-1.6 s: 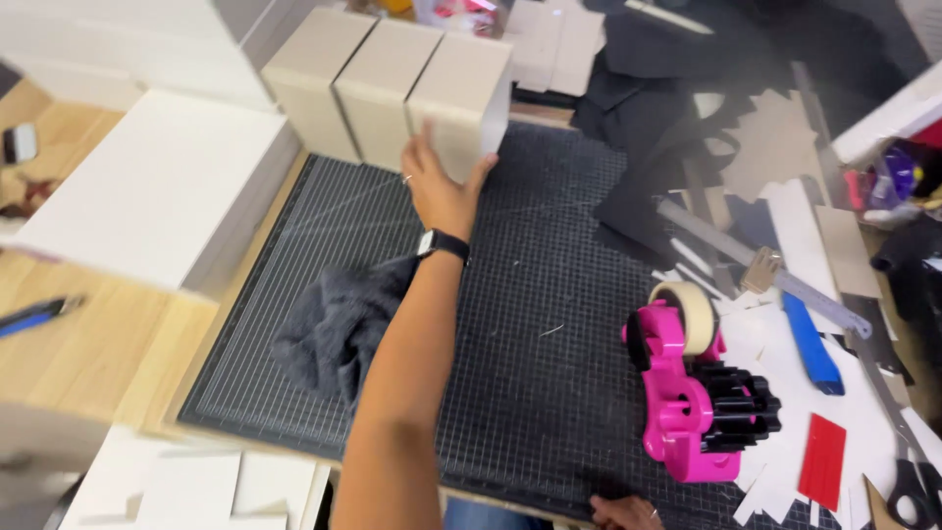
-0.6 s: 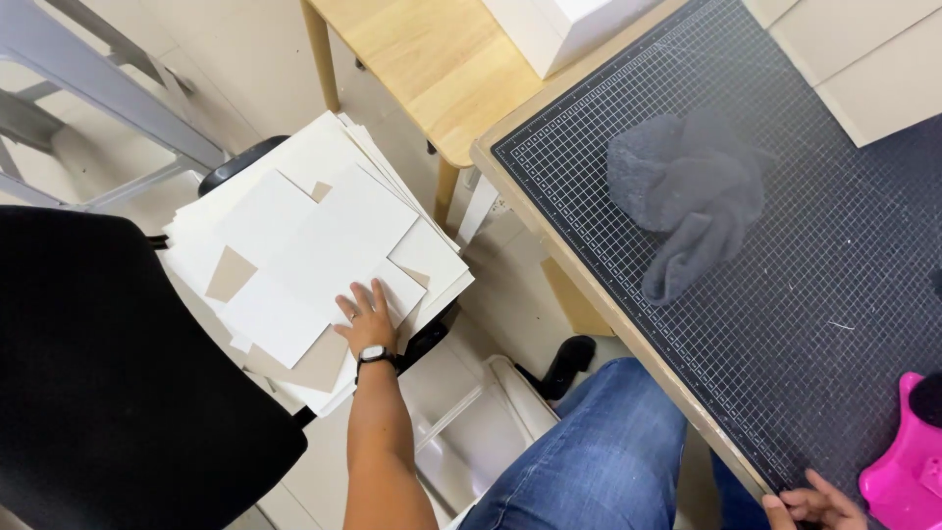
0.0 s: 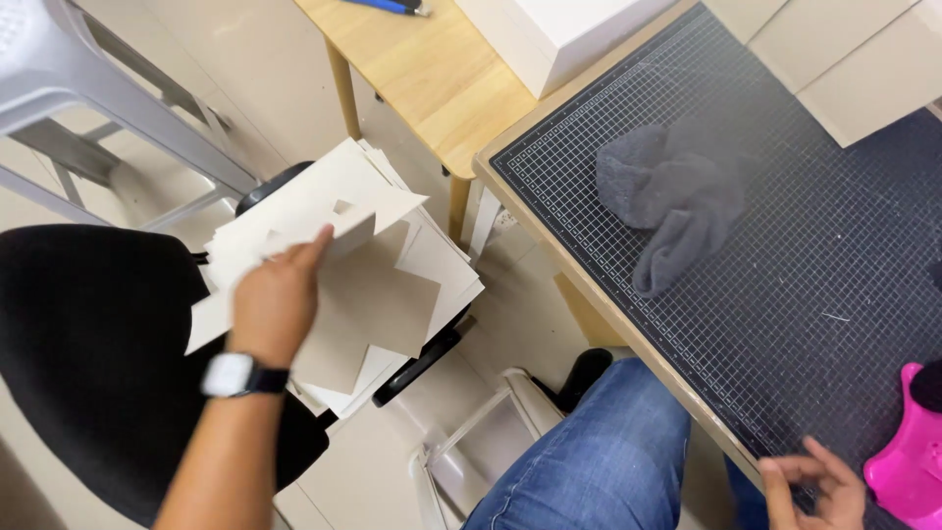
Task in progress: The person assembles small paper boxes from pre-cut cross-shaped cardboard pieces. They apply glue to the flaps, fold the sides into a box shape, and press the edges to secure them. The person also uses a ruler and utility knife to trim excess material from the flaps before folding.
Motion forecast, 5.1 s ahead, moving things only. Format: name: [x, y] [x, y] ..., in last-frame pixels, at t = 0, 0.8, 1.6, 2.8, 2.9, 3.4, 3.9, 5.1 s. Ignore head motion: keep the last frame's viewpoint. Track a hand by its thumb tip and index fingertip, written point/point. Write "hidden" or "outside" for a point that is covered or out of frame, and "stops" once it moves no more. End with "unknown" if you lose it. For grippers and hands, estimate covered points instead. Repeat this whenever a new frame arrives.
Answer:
cross-shaped cardboard piece: [306, 253] [774, 364] [886, 381] outside outside [926, 436] [874, 399] [824, 448]
left hand: [303, 275]/[329, 231] outside outside outside outside [899, 386]/[864, 370] [827, 394]/[842, 338] outside
right hand: [767, 460]/[811, 442] outside outside outside outside outside outside/[941, 508] outside/[940, 517]

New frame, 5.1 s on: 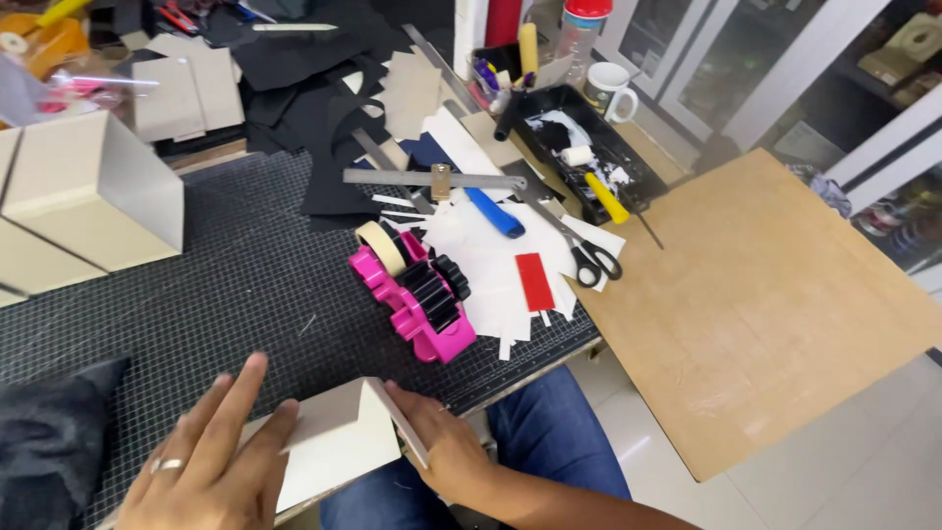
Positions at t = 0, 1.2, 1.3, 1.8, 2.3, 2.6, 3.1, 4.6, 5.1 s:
cross-shaped cardboard piece: [331, 439] [305, 416] [306, 411] [335, 384] [304, 384] [291, 386] [299, 412] stops
thin glue brush: [640, 219] [655, 193] [660, 187] [659, 183] [667, 183] [670, 181] [503, 323] [466, 324] [481, 313]
left hand: [284, 455]/[294, 407] [295, 479]/[274, 412] [287, 483]/[265, 406] [262, 361]/[261, 353] [277, 334]/[261, 329] [274, 330]/[257, 334] [294, 359]/[268, 370] stops
right hand: [404, 439]/[391, 385] [647, 193]/[656, 188] [654, 179]/[651, 183] [662, 174]/[648, 180] [658, 168]/[647, 175] [674, 167]/[661, 174] [529, 312]/[514, 313] [481, 312]/[464, 319] [502, 299]/[489, 309]

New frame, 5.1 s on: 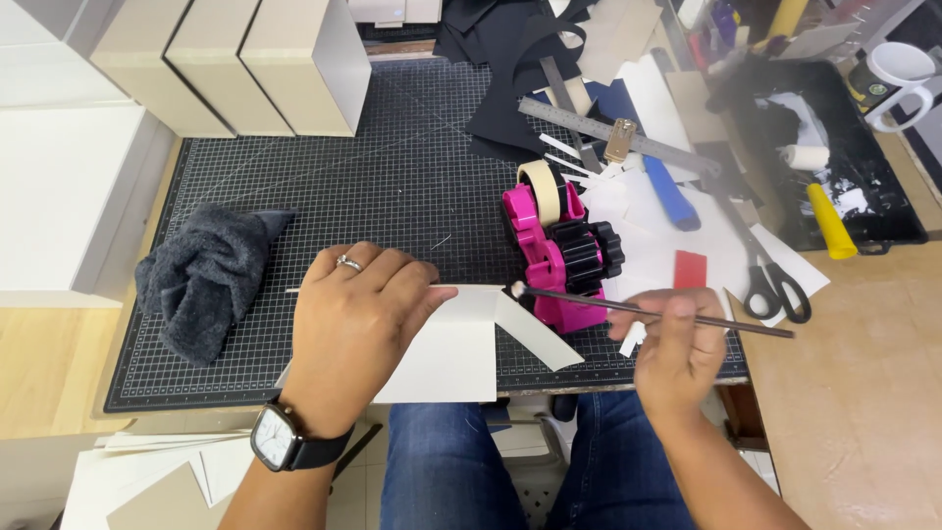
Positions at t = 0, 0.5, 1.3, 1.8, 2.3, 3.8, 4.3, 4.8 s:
thin glue brush: [652, 312] [685, 333] [719, 353] [734, 367] [730, 364] [678, 341] [705, 340] [672, 328]
right hand: [676, 304]/[653, 307] [719, 316]/[680, 327] [760, 344]/[721, 350] [783, 355]/[735, 363] [778, 359]/[731, 358] [720, 337]/[681, 340] [741, 331]/[698, 334] [715, 324]/[674, 325]

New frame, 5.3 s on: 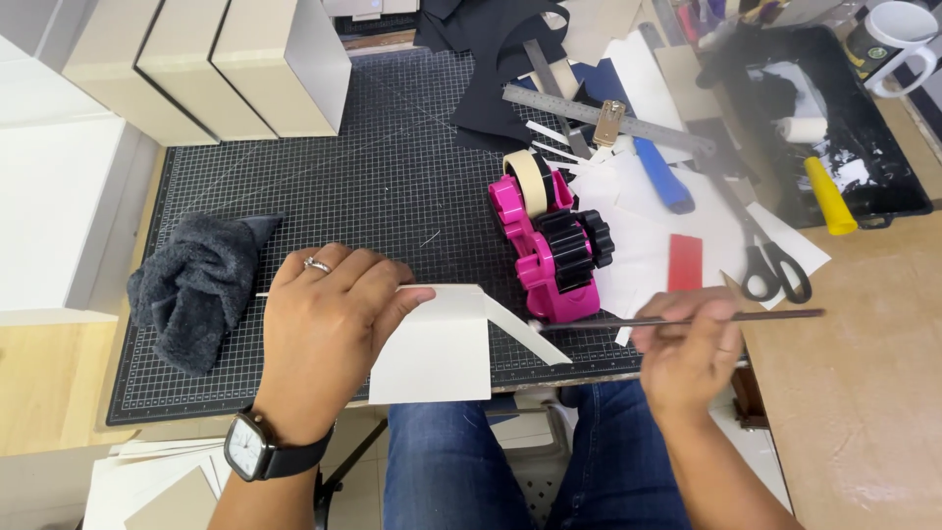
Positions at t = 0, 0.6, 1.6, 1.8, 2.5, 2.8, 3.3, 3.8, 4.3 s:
thin glue brush: [677, 319] [635, 303] [617, 281] [617, 287] [716, 341] [731, 353] [706, 343] [706, 340] [755, 342]
right hand: [719, 304]/[674, 313] [685, 292]/[642, 302] [654, 273]/[618, 279] [659, 276]/[621, 285] [781, 331]/[725, 337] [796, 341]/[734, 348] [763, 330]/[712, 339] [762, 335]/[709, 337] [826, 336]/[764, 337]

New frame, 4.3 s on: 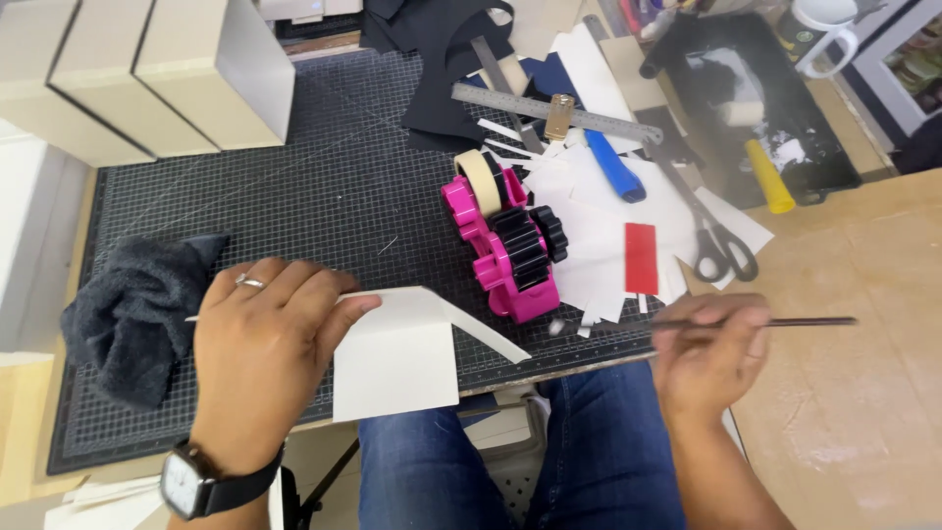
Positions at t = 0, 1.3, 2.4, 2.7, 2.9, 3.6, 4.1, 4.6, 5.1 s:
cross-shaped cardboard piece: [396, 343] [366, 316] [347, 323] [344, 324] [345, 323] [350, 311] [345, 317] [350, 328] [327, 334]
thin glue brush: [704, 324] [804, 223] stops
left hand: [378, 296]/[344, 299] [354, 265]/[330, 257] [412, 370]/[428, 317] [422, 412]/[444, 358] [427, 438]/[453, 380] [170, 354]/[116, 353] [180, 372]/[170, 380] [297, 342]/[249, 254] [352, 334]/[400, 281]
right hand: [767, 312]/[713, 317] [472, 390]/[486, 301] [450, 368]/[449, 319] [451, 371]/[452, 318] [454, 375]/[449, 321] [453, 358]/[455, 326] [450, 388]/[457, 328] [460, 407]/[459, 361] [421, 411]/[439, 276]

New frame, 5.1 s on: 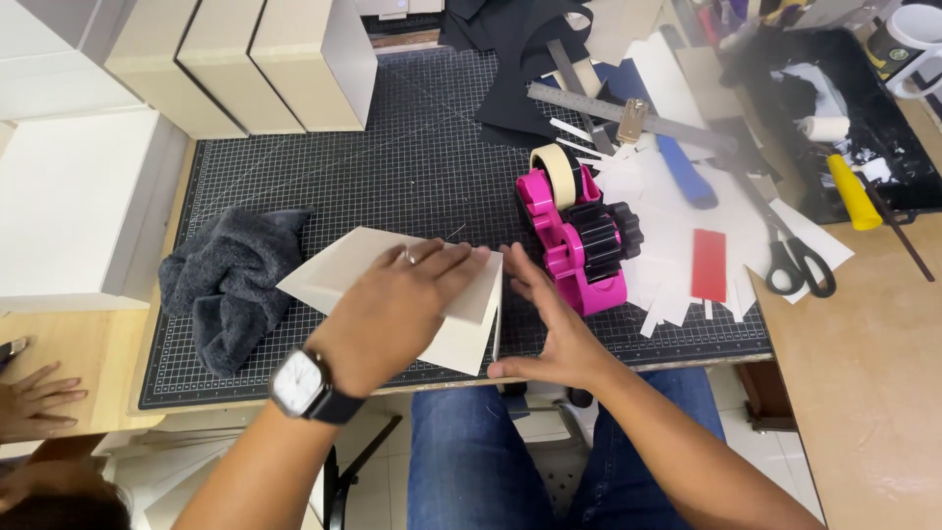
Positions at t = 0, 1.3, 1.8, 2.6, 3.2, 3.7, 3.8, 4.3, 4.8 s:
cross-shaped cardboard piece: [412, 291] [431, 268] [430, 270] [433, 268] [421, 277] stops
left hand: [434, 294]/[482, 250] [499, 218]/[529, 167] [497, 217]/[534, 176] [464, 312]/[487, 271] [445, 330]/[475, 293] [456, 332]/[477, 294] [470, 344]/[478, 292] [465, 359]/[473, 292] [471, 356]/[491, 281]
right hand: [492, 373]/[518, 249] [512, 361]/[514, 243] [506, 361]/[515, 238] [483, 361]/[517, 245] stops

